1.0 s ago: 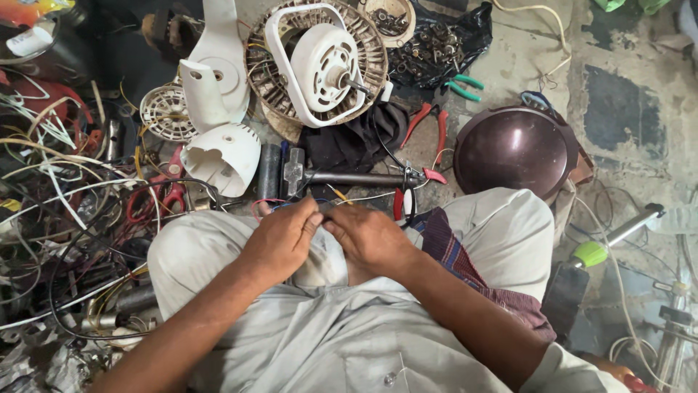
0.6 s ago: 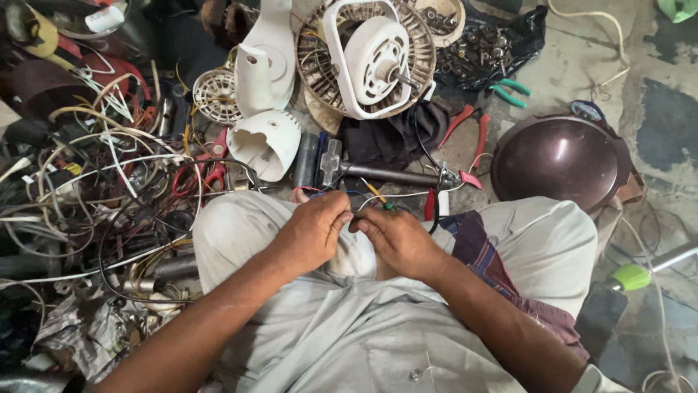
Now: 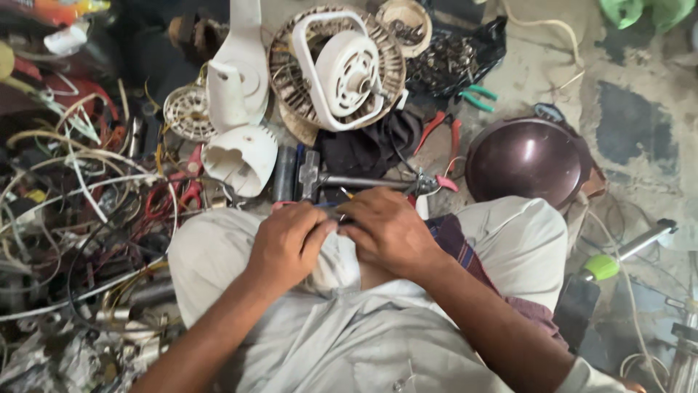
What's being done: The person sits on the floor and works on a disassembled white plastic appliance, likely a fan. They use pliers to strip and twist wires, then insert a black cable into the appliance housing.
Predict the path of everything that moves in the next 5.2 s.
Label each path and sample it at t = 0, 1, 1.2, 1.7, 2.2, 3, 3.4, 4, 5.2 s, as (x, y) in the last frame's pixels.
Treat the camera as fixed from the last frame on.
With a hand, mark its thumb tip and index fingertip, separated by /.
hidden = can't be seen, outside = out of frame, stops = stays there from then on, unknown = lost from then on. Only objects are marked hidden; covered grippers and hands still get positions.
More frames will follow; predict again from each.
black cable sleeve: (406, 175) (383, 163) (407, 145) (422, 143) (434, 130) (440, 107) (440, 101) (437, 105) (424, 136)
thin red and blue wires: (286, 203) (311, 183) (316, 179) hidden hidden (277, 187) (276, 191) stops
left hand: (329, 226)/(320, 226) (298, 195)/(293, 192) (321, 170)/(315, 163) (324, 168)/(318, 164) (334, 183)/(330, 180) (343, 178)/(341, 178) (344, 178)/(345, 182) (345, 175)/(346, 180) (344, 181)/(340, 182)
right hand: (350, 231)/(349, 206) (472, 95)/(460, 77) (486, 93)/(471, 72) (552, 72)/(526, 50) (625, 23)/(578, 24) (570, 19)/outside (531, 29)/(515, 14) (524, 34)/(515, 26) (515, 71)/(505, 61)

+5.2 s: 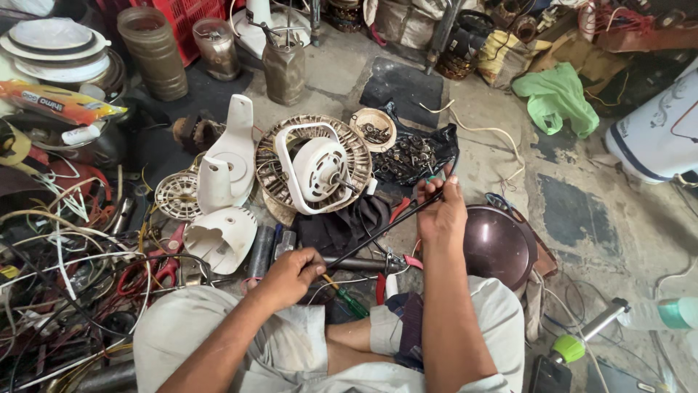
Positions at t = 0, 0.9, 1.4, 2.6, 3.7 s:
black cable sleeve: (390, 227) (379, 252) (389, 256) (379, 243) (383, 247)
thin red and blue wires: (257, 279) (255, 278) (308, 255) (307, 258) (301, 260)
left hand: (323, 268)/(319, 269) (319, 257)/(315, 255) (303, 259)/(306, 253) (302, 261)/(302, 259) (302, 265)/(301, 261)
right hand: (455, 177)/(447, 170) (366, 238)/(362, 220) (328, 261)/(325, 251) (314, 264)/(321, 257) (315, 271)/(322, 263)

